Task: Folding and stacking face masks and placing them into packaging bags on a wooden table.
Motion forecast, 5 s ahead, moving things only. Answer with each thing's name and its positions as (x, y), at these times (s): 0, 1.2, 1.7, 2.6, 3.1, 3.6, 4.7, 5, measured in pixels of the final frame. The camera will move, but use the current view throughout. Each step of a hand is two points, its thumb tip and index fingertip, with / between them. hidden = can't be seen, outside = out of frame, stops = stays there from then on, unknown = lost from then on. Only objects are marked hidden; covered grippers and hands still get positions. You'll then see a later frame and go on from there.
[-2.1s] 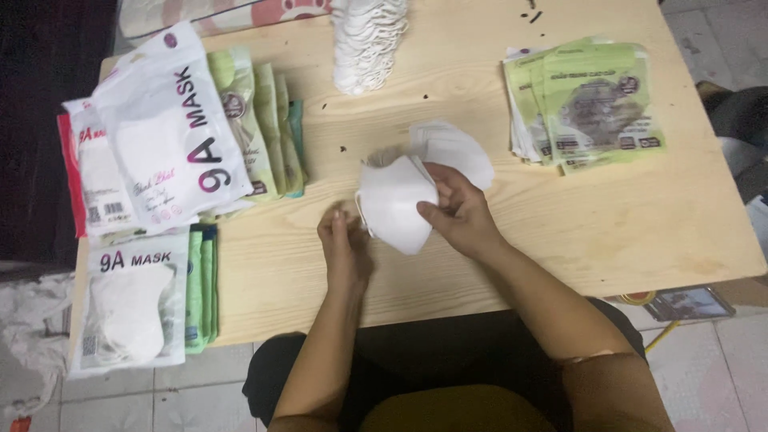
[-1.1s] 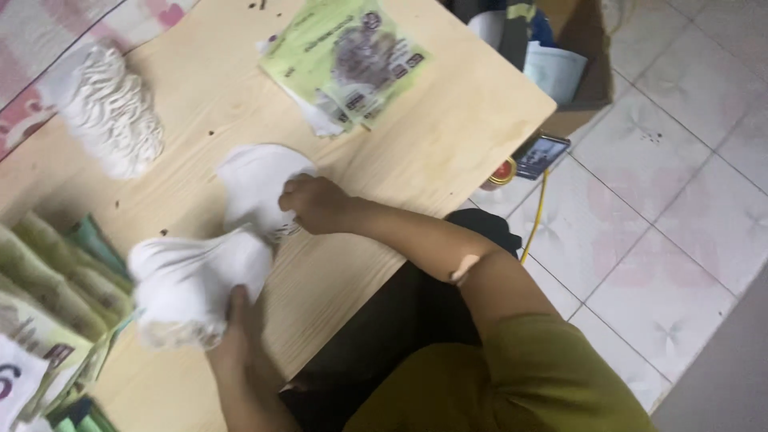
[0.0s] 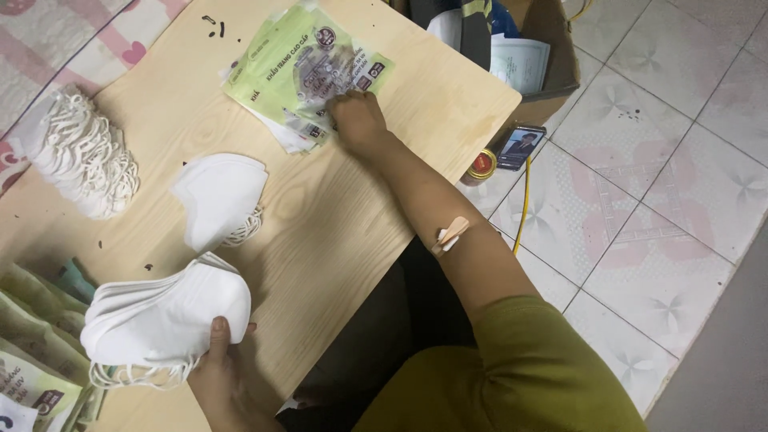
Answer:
stack of white face masks: (168, 317) (241, 294) (234, 249) (255, 203) (248, 211) (252, 212) (311, 322) (316, 326)
green mask packaging bag: (322, 70) (286, 322) (286, 322) (247, 317) (223, 342) (207, 358) (216, 338) (247, 340)
left hand: (219, 320)/(184, 316) (203, 329)/(193, 284) (257, 297)/(198, 293) (320, 273)/(290, 247) (294, 288)/(273, 286) (250, 319)/(241, 302) (233, 306)/(244, 311) (262, 325)/(240, 301)
right hand: (350, 122)/(335, 120) (254, 275)/(239, 267) (261, 231)/(230, 219) (273, 193)/(259, 172) (263, 199)/(250, 178) (275, 197)/(254, 185) (304, 294)/(262, 317) (310, 298)/(290, 323)

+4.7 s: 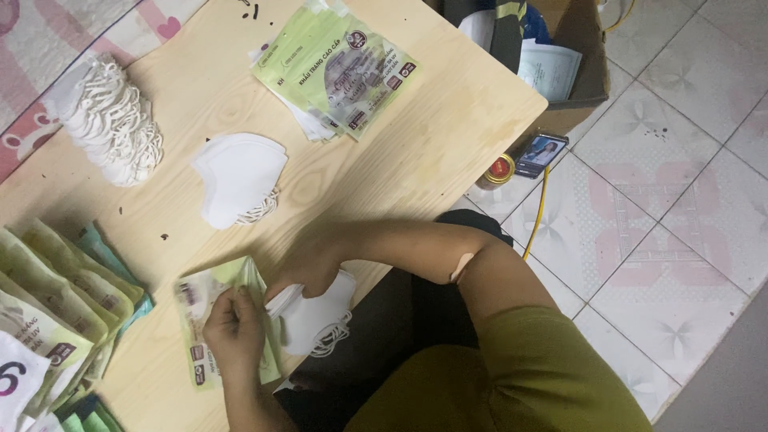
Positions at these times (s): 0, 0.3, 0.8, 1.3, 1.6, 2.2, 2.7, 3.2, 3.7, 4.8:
stack of white face masks: (314, 314) (319, 319) (320, 311) (292, 279) (295, 273) (274, 290) (226, 336) (240, 338) (240, 338) (281, 333)
green mask packaging bag: (222, 322) (251, 327) (237, 331) (213, 324) (215, 336) (222, 332) (253, 317) (260, 324) (254, 333) (263, 335)
left hand: (240, 292)/(251, 297) (267, 313)/(248, 287) (212, 338)/(217, 314) (226, 310)/(216, 295) (246, 300)/(230, 280) (257, 287)/(228, 268) (270, 286)/(253, 267) (318, 302)/(294, 280) (323, 345)/(294, 315) (187, 379)/(152, 380)
right hand: (311, 287)/(268, 305) (316, 291)/(294, 314) (311, 283)/(279, 316) (286, 262)/(256, 248) (284, 268)/(256, 250) (274, 299)/(268, 287) (299, 261)/(283, 254) (282, 264)/(269, 267) (282, 245)/(254, 254) (251, 288)/(243, 281)

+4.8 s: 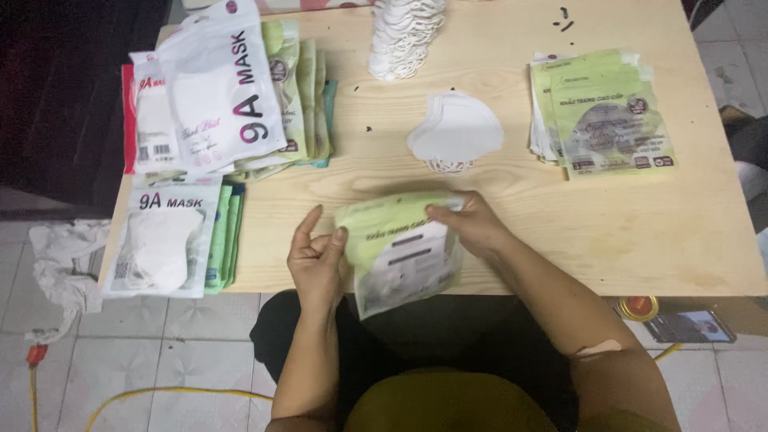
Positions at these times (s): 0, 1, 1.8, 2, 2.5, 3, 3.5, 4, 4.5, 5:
stack of white face masks: (402, 262) (165, 263) (158, 237) (158, 237) (158, 237) (158, 237) (158, 237) (158, 237) hidden hidden
green mask packaging bag: (400, 252) (156, 260) (157, 241) (156, 232) stops
bunch of white face masks: hidden hidden hidden (454, 130) (453, 133) (426, 204) (412, 205) (407, 200) (400, 201) (412, 208)
white folded face mask: hidden hidden hidden hidden hidden (457, 124) (451, 126) (451, 142) (426, 208) (412, 205)
left hand: (340, 233)/(317, 213) (150, 303)/(170, 263) (135, 297)/(134, 259) (232, 273)/(227, 246) (386, 180)/(390, 171) (415, 196)/(410, 173) (394, 189)/(401, 182) (382, 185)/(390, 185) (388, 189)/(398, 188) (394, 191)/(403, 191)
right hand: (427, 215)/(423, 205) (425, 207)/(411, 207) (437, 192)/(429, 186) (474, 143)/(474, 137) (461, 143)/(479, 115) (426, 217)/(428, 189) (455, 128)/(474, 98) (488, 126)/(491, 122) (441, 178)/(436, 170) (433, 167)/(436, 160)

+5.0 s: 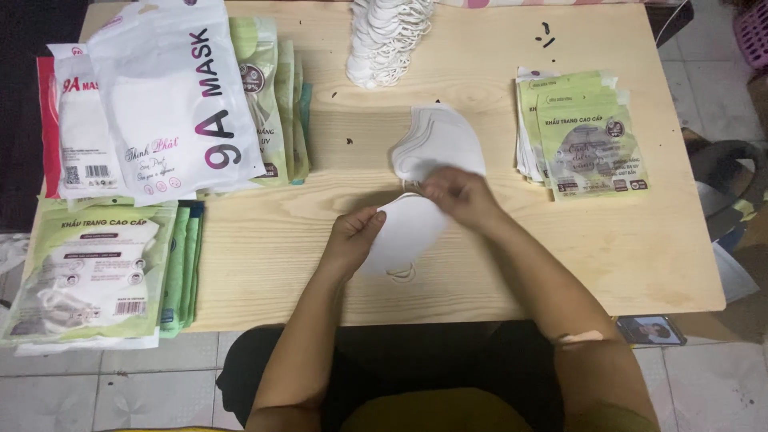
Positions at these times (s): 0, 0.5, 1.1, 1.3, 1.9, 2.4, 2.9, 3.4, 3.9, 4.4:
bunch of white face masks: (402, 233) (400, 234) (372, 219) (384, 227) (401, 243) (399, 241) (401, 246) (402, 238) (391, 231) (391, 232)
white folded face mask: (444, 143) (434, 148) (456, 224) (422, 244) (410, 247) (402, 243) (403, 247) (402, 238) hidden hidden
white folded face mask: hidden hidden (437, 144) (437, 144) (437, 144) (437, 144) (437, 144) (437, 144) (443, 142) (396, 221)
left hand: (383, 215)/(392, 214) (377, 213)/(389, 212) (347, 202)/(360, 198) (369, 213)/(380, 212) (383, 217)/(395, 214) (379, 217)/(391, 216) (387, 219)/(399, 224) (380, 218)/(390, 213) (366, 215)/(373, 211) (365, 207)/(373, 201)
right hand: (424, 188)/(426, 181) (446, 154)/(470, 121) (473, 203)/(475, 183) (432, 217)/(427, 210) (417, 228)/(416, 214) (415, 219)/(417, 213) (412, 217)/(414, 215) (457, 171)/(483, 139) (473, 148)/(477, 141) (421, 205)/(424, 201)

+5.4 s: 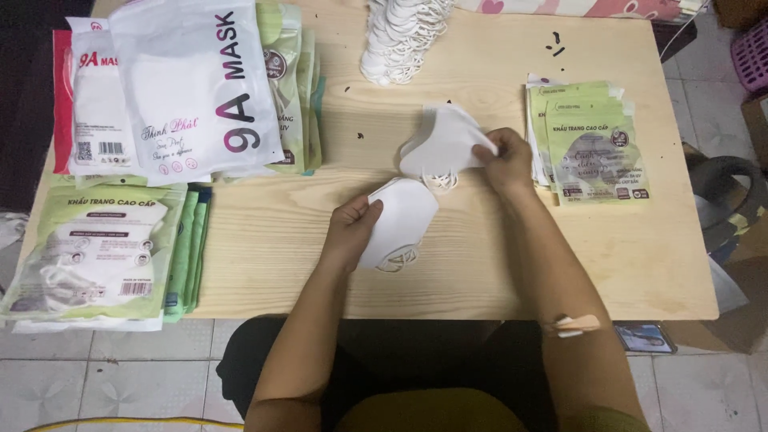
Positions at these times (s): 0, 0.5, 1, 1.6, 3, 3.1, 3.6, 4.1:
bunch of white face masks: (397, 222) (401, 230) (403, 227) (405, 227) (403, 232) (403, 232) (404, 239) (404, 245)
white folded face mask: (446, 143) (414, 219) (405, 225) hidden hidden hidden hidden hidden
white folded face mask: hidden (446, 136) (446, 136) (440, 138) (410, 229) (408, 229) hidden hidden
left hand: (379, 203)/(386, 202) (381, 199)/(389, 198) (384, 206)/(391, 201) (386, 207)/(391, 200) (385, 209)/(393, 207) (382, 210)/(390, 209) (394, 214)/(400, 214) (390, 218)/(395, 218)
right hand: (477, 147)/(484, 138) (447, 206)/(443, 179) (430, 204)/(429, 180) (457, 153)/(487, 114) (432, 205)/(439, 194) (430, 210)/(436, 196) (427, 206)/(420, 205) (419, 222)/(419, 202)

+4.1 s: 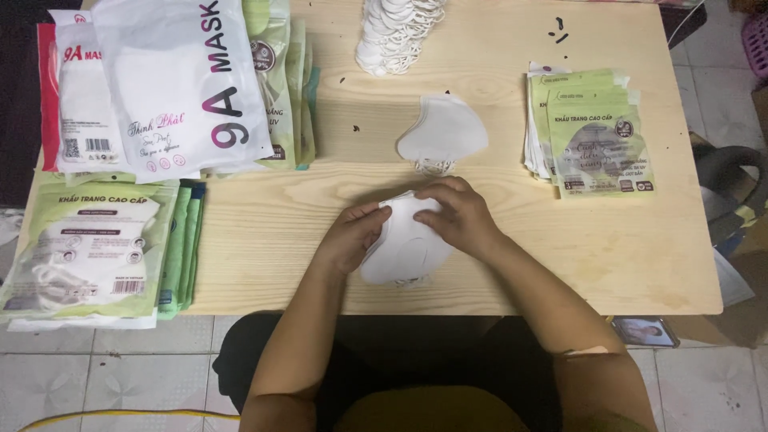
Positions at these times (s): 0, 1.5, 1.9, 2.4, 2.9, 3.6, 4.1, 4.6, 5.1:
bunch of white face masks: (402, 240) (405, 225) (403, 228) (399, 236) (401, 208) (391, 214) (409, 222) stops
white folded face mask: (444, 131) (439, 130) (439, 131) (424, 209) (413, 231) (432, 222) (413, 222) hidden hidden
left hand: (388, 212)/(393, 213) (380, 204)/(381, 183) (386, 210)/(398, 198) (380, 190)/(391, 197) (378, 197)/(388, 192) (381, 203)/(384, 197) (376, 192)/(387, 197) (383, 198)/(392, 199) (382, 196)/(391, 193)
right hand: (417, 217)/(417, 197) (457, 140)/(478, 115) (464, 142)/(476, 133) (449, 211)/(452, 174) (430, 219)/(436, 210) (447, 212)/(454, 202) (427, 196)/(436, 194) (457, 132)/(477, 111) (472, 124)/(481, 114)

